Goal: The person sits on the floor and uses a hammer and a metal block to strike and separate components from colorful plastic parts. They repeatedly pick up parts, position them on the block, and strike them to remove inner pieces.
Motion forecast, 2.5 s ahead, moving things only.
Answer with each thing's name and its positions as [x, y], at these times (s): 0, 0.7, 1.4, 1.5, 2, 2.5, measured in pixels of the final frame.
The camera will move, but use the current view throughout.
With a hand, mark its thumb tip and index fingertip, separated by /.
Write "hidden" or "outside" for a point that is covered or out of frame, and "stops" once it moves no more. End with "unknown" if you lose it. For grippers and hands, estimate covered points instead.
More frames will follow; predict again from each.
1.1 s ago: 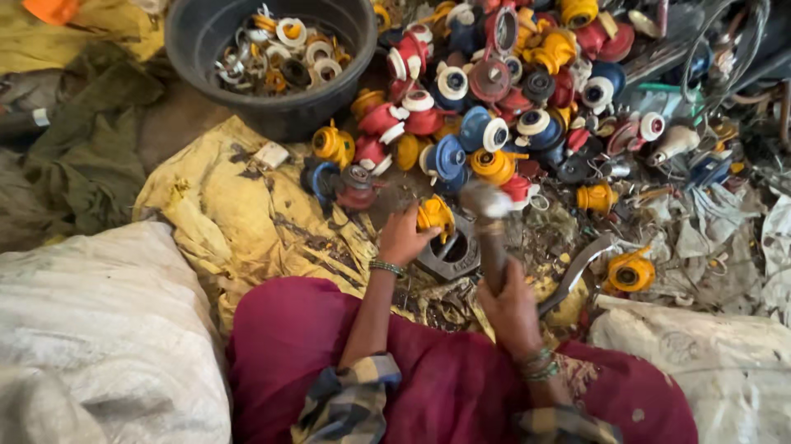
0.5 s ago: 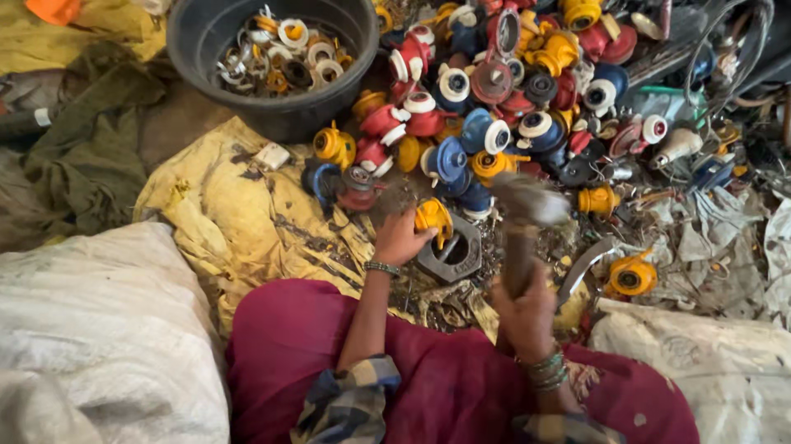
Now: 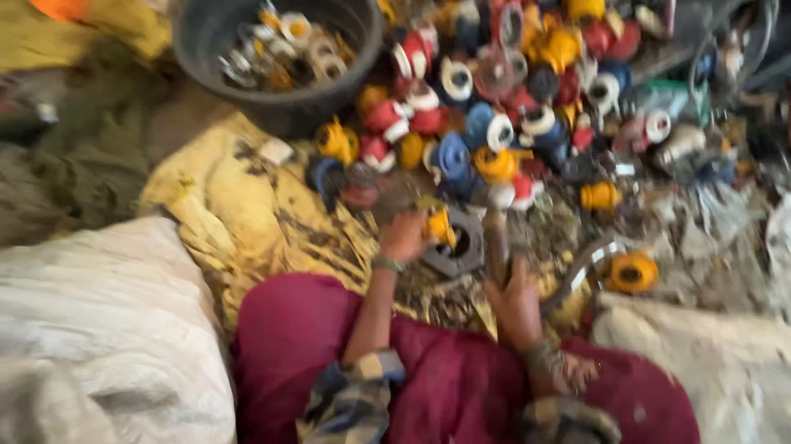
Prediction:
yellow plastic part: [439, 227] [442, 213] [421, 223] [420, 225] [427, 217] [428, 208]
hammer with wooden handle: [497, 239] [512, 258] [510, 260] [512, 260] [509, 255] [472, 235]
left hand: [435, 244]/[423, 219] [441, 225]/[432, 195] [402, 196]/[406, 215] [410, 199]/[407, 205] [426, 215]/[417, 198] [425, 209]/[416, 193]
right hand: [485, 283]/[511, 260] [496, 277]/[501, 272] [495, 275]/[495, 276] [497, 274]/[496, 274] [494, 274]/[499, 269] [467, 283]/[483, 256]

